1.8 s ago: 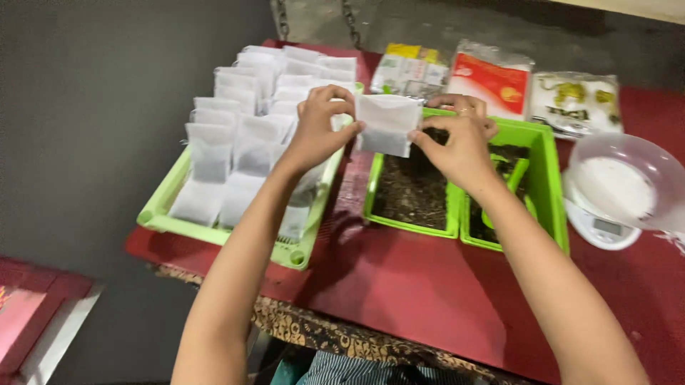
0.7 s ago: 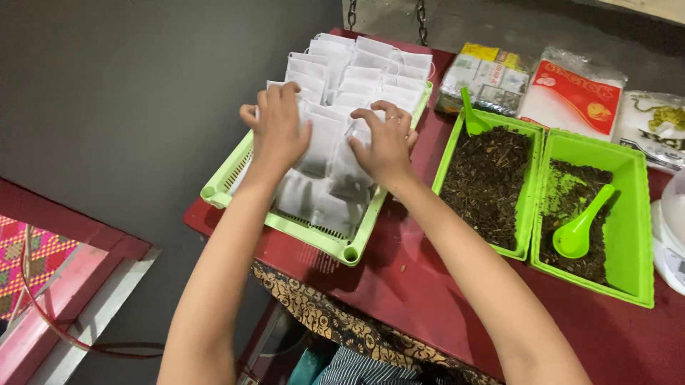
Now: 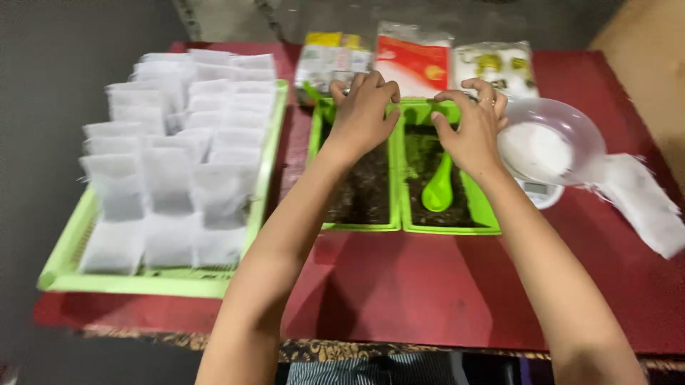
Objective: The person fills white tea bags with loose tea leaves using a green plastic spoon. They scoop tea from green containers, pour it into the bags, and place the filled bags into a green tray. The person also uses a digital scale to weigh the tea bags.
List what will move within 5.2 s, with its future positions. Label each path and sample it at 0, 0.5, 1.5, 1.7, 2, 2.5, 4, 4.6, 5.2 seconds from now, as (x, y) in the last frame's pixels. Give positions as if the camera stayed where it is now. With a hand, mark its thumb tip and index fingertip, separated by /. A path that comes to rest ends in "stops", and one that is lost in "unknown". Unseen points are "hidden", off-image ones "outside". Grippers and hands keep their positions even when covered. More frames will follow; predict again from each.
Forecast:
white drawstring tea bag: (645, 201) (645, 201) (661, 201) (675, 181) (684, 146) (536, 81) (424, 107) stops
left hand: (397, 116)/(393, 106) (592, 122)/(589, 123) (634, 185)/(638, 179) (651, 167)/(641, 156) (679, 138)/(649, 127) (526, 79)/(514, 79) (412, 116)/(407, 113) (426, 113)/(416, 116) (415, 112)/(413, 113)
right hand: (436, 119)/(440, 102) (653, 118)/(645, 112) (665, 184)/(670, 178) outside (679, 156)/outside (533, 108)/(544, 100) (435, 111)/(435, 115) (427, 120)/(428, 127) (427, 120)/(427, 126)

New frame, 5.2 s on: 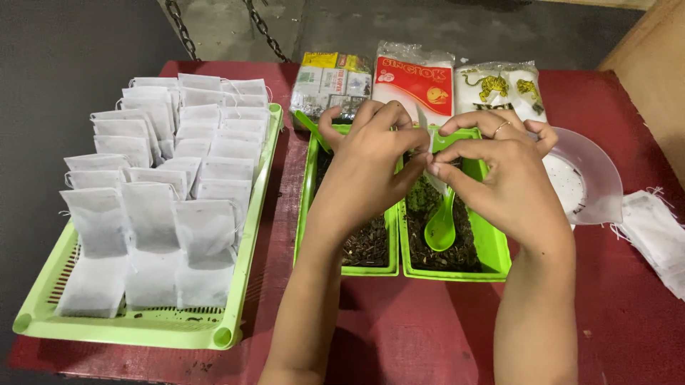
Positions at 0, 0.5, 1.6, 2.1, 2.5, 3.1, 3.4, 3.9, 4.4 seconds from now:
white drawstring tea bag: (430, 163) (434, 143) (435, 162) (438, 147) (442, 143) (443, 154) (436, 148) (437, 159) (432, 146)
left hand: (420, 159)/(419, 160) (420, 158)/(415, 168) (424, 156)/(420, 157) (429, 156)/(422, 151) (435, 150)/(424, 152) (424, 156)/(414, 150) (435, 183)/(431, 139) (428, 161)/(422, 156) (418, 150)/(419, 137)
right hand: (434, 166)/(433, 172) (433, 166)/(431, 166) (437, 157)/(441, 159) (448, 163)/(444, 161) (459, 150)/(456, 150) (469, 143)/(464, 143) (457, 143)/(453, 142) (456, 143)/(453, 139) (438, 152)/(453, 105)

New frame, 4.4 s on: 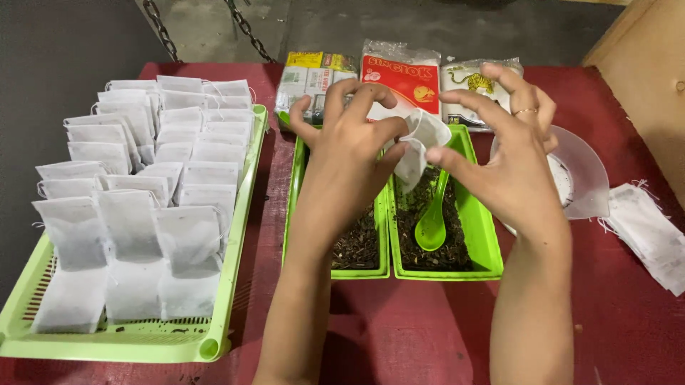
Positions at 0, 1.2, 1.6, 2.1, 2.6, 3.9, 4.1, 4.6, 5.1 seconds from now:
white drawstring tea bag: (418, 148) (411, 166) (408, 162) (418, 161) (414, 157) (421, 143) (427, 138) (414, 150) (392, 151)
left hand: (405, 152)/(405, 138) (405, 161)/(399, 154) (404, 157)/(398, 148) (412, 161)/(406, 138) (408, 153)/(402, 147) (421, 180)/(407, 150) (407, 180)/(401, 151) (421, 184)/(417, 149) (364, 164)/(368, 161)
right hand: (425, 154)/(439, 105) (418, 161)/(419, 148) (415, 189)/(415, 148) (434, 147)/(433, 143) (441, 147)/(440, 140) (452, 133)/(452, 124) (463, 127)/(466, 119) (450, 141)/(449, 128) (441, 182)/(446, 174)

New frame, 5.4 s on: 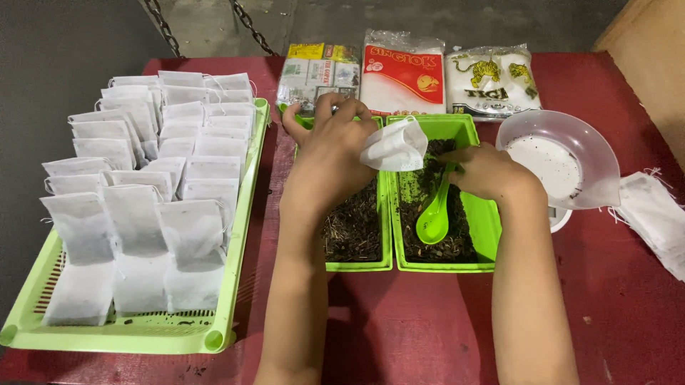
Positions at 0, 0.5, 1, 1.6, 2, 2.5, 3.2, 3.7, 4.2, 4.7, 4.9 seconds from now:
white drawstring tea bag: (395, 145) (392, 146) (392, 146) (392, 147) (395, 151) (396, 154) (395, 154) (396, 153) (398, 155) (392, 161) (387, 163)
green plastic spoon: (436, 211) (426, 222) (427, 225) (414, 178) (436, 202) (445, 219) (438, 194) (421, 195) (436, 221) (449, 209) (467, 200)
left hand: (363, 163)/(372, 147) (354, 165)/(366, 150) (359, 162)/(369, 143) (350, 165)/(364, 151) (355, 167)/(367, 151) (357, 170)/(365, 157) (349, 175)/(372, 148) (352, 174)/(373, 147) (353, 175)/(366, 148) (353, 181)/(361, 178) (346, 176)/(356, 180)
right hand: (444, 175)/(440, 162) (435, 187)/(431, 189) (441, 201)/(433, 202) (438, 172)/(440, 163) (461, 184)/(458, 186) (454, 181)/(477, 197) (467, 168)/(474, 163) (441, 180)/(456, 170) (443, 189)/(477, 195) (477, 169)/(478, 179) (515, 155)/(509, 159)

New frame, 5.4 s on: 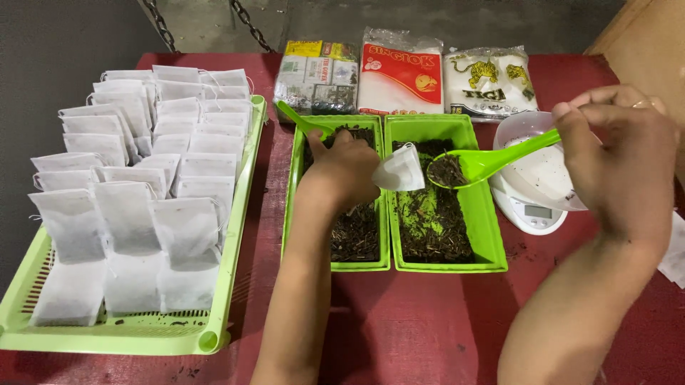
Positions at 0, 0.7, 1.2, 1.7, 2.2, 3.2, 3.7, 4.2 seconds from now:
white drawstring tea bag: (399, 170) (419, 154) (409, 122) (406, 121) (399, 126) (391, 121) (396, 122) (424, 119)
green plastic spoon: (484, 161) (469, 134) (454, 113) (447, 113) (470, 96) (448, 231) (446, 231) (444, 227)
left hand: (358, 181)/(365, 177) (400, 176)/(397, 165) (399, 151)/(386, 141) (394, 146)/(380, 140) (390, 145)/(378, 148) (382, 142)/(369, 143) (382, 141)/(372, 144) (401, 143)/(401, 121)
right hand: (564, 106)/(550, 121) (492, 97)/(514, 117) (467, 123)/(487, 108) (469, 140)/(470, 108) (519, 118)/(521, 99) (466, 199)/(484, 211) (484, 207)/(488, 208) (431, 159)/(440, 131)

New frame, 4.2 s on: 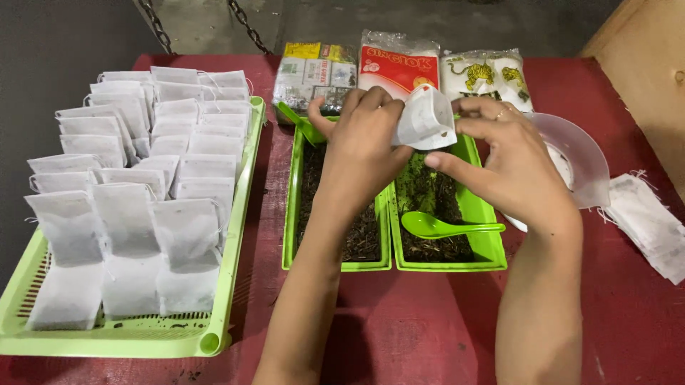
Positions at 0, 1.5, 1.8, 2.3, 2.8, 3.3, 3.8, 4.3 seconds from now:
white drawstring tea bag: (424, 120) (448, 119) (449, 122) (446, 137) (445, 125) (448, 121) (443, 118) (457, 114)
left hand: (401, 144)/(400, 122) (422, 164)/(410, 140) (421, 168)/(420, 134) (428, 137)/(426, 129) (431, 165)/(429, 125) (429, 162)/(414, 136) (433, 170)/(427, 129) (435, 145)/(425, 142)
right hand: (431, 159)/(439, 131) (468, 124)/(475, 125) (461, 126)/(462, 115) (464, 123)/(471, 141) (466, 129)/(464, 122) (448, 136)/(451, 128) (445, 136)/(446, 134) (453, 137)/(458, 118)

